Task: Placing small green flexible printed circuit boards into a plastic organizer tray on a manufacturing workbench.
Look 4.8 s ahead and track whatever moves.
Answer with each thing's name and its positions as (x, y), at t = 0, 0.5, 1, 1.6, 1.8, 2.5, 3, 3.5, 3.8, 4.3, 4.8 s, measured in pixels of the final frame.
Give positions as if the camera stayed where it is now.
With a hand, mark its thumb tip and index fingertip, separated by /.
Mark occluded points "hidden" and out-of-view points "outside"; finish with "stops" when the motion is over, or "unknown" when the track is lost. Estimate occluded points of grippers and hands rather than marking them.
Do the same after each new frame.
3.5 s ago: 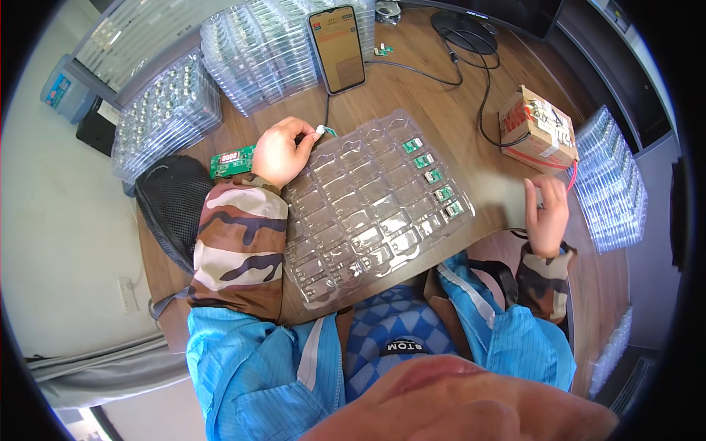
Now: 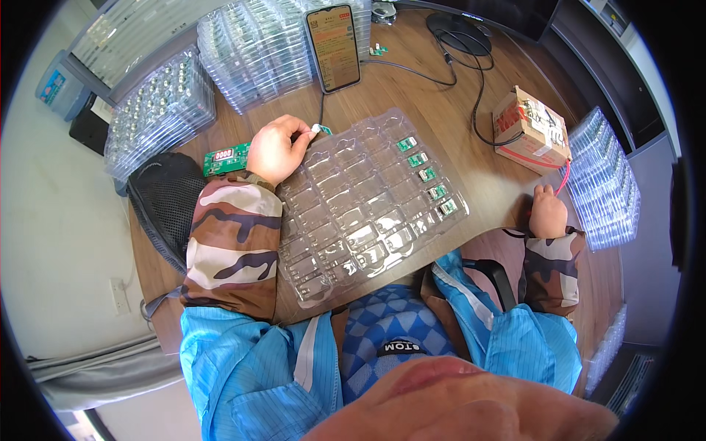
small green circuit board: (325, 129) (326, 129) (325, 129) (324, 129) (324, 127) (334, 119) (383, 107) (421, 99) (421, 108) stops
small green circuit board: (406, 143) (406, 143) (406, 143) (406, 143) (406, 143) (406, 143) (406, 143) (406, 143) (406, 143) (405, 143) (364, 124)

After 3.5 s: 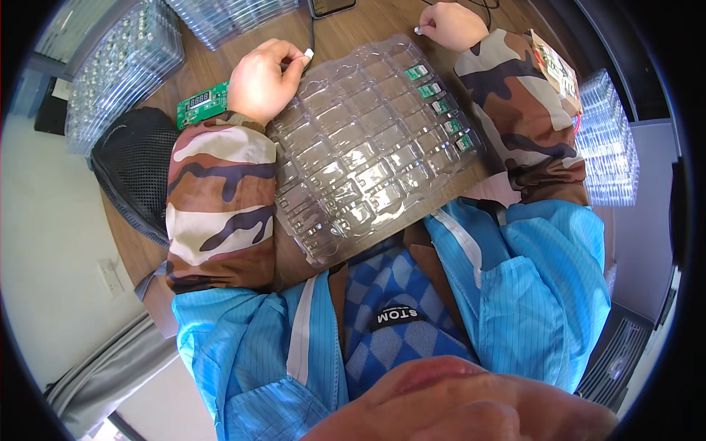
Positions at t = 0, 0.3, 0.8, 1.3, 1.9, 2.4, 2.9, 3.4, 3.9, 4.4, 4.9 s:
small green circuit board: (416, 73) (416, 73) (413, 73) (365, 49) (329, 46) (318, 37) (311, 35) (311, 34) (307, 38) (317, 44) (314, 46)
right hand: (424, 27)/(430, 28) (426, 62)/(426, 57) (425, 69)/(428, 63) (370, 45)/(358, 41) (335, 48)/(322, 44) (325, 47)/(313, 41) (322, 42)/(317, 35) (320, 41)/(319, 35) (318, 44)/(314, 37) (392, 52)/(389, 33) (542, 155)/(545, 138)

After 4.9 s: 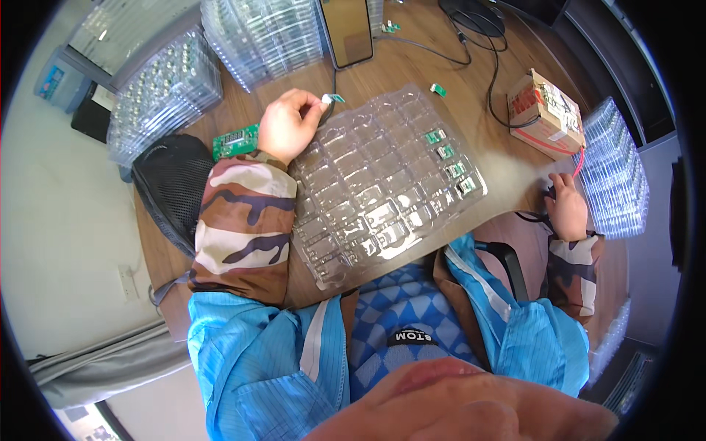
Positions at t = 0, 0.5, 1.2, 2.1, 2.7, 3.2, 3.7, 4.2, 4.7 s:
small green circuit board: (338, 98) (335, 106) (337, 105) (335, 104) (342, 108) (345, 110) (340, 104) stops
right hand: (553, 197)/(555, 179) (551, 199)/(552, 190) (553, 199)/(552, 192) (551, 203)/(552, 191) (392, 44)/outside (388, 39)/outside (470, 103)/(464, 77) (479, 146)/(477, 139) (473, 147)/(471, 142)

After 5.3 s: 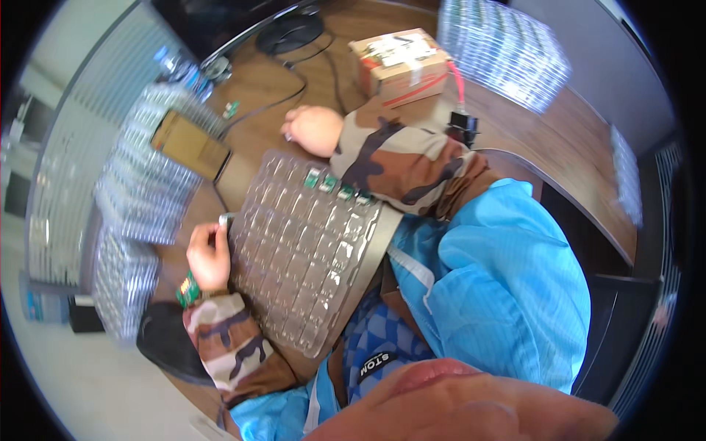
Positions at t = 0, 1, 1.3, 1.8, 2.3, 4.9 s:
small green circuit board: (288, 137) (564, 34) (546, 29) hidden hidden hidden
black test cable with white connector: (223, 220) (210, 231) (209, 236) (212, 235) (220, 223) hidden
left hand: (220, 227)/(218, 230) (208, 237)/(205, 241) (207, 243)/(205, 245) (210, 242)/(208, 244) (217, 229)/(216, 230) unknown
right hand: (293, 139)/(294, 136) (566, 33)/(565, 34) (543, 29)/(547, 28) (550, 30)/(552, 31) (565, 10)/(559, 1) (338, 151)/(320, 144)

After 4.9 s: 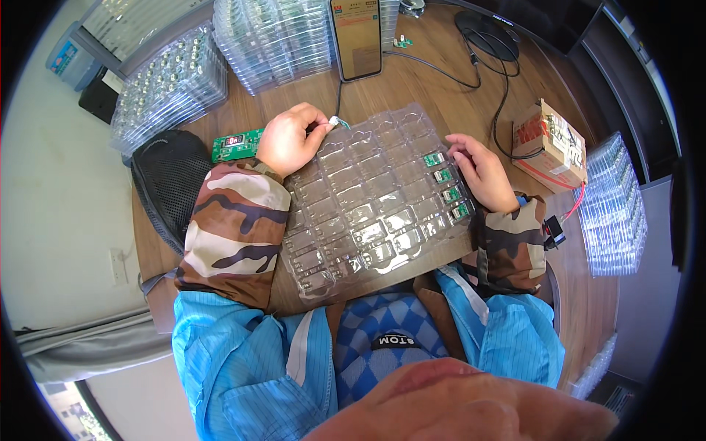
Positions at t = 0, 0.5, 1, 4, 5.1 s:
right hand: (459, 156)/(451, 139) (459, 156)/(452, 139) (460, 155)/(451, 139) (549, 222)/(550, 215) (362, 107)/(363, 105)

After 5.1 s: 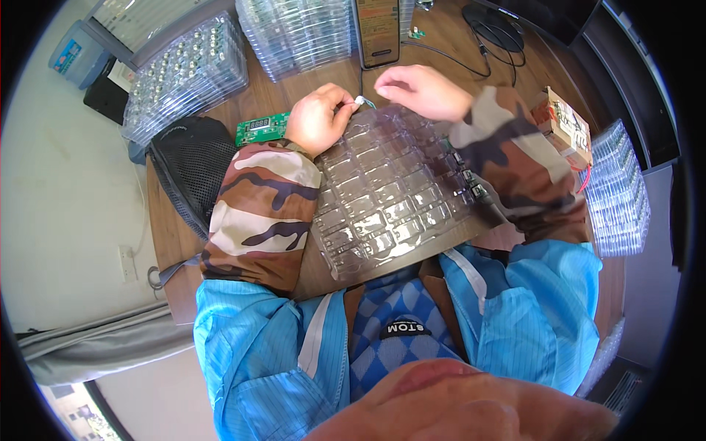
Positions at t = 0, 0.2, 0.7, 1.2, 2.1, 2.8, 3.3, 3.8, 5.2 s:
small green circuit board: (370, 104) (363, 104) (408, 98) (449, 95) stops
small green circuit board: (453, 143) (453, 143) (453, 143) (453, 143) (453, 143) (455, 144) (380, 85) (357, 87) (351, 88)
black test cable with white connector: (360, 100) (356, 105) (362, 104) (350, 102) (356, 101) (356, 100) (359, 97) (356, 88) (344, 86)
left hand: (353, 106)/(348, 105) (356, 107)/(349, 104) (357, 107)/(349, 106) (347, 104)/(340, 102) (352, 105)/(346, 103) (352, 104)/(346, 102) (354, 102)/(348, 99) (352, 96)/(344, 94) (343, 91)/(335, 94)
right hand: (383, 94)/(383, 92) (357, 97)/(356, 104) (422, 75)/(424, 71) (462, 112)/(463, 107) (458, 144)/(451, 131) (464, 149)/(457, 136) (388, 84)/(382, 80) (364, 83)/(360, 82) (554, 207)/(558, 192)

